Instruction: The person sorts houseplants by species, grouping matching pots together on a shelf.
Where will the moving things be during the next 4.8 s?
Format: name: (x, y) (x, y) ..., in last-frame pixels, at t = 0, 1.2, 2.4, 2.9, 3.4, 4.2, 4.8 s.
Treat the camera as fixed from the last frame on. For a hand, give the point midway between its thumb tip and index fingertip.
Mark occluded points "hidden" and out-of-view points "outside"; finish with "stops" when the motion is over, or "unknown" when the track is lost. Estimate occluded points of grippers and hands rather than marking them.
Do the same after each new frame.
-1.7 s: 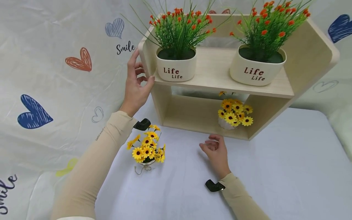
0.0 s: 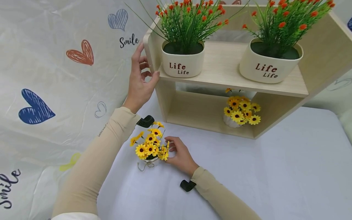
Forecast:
small white pot of yellow flowers with twine bow: (150, 149) (151, 150) (175, 125) (181, 114) (182, 109) (183, 103) (183, 104)
right hand: (167, 150) (159, 155) (180, 130) (185, 118) (187, 114) (188, 107) unknown

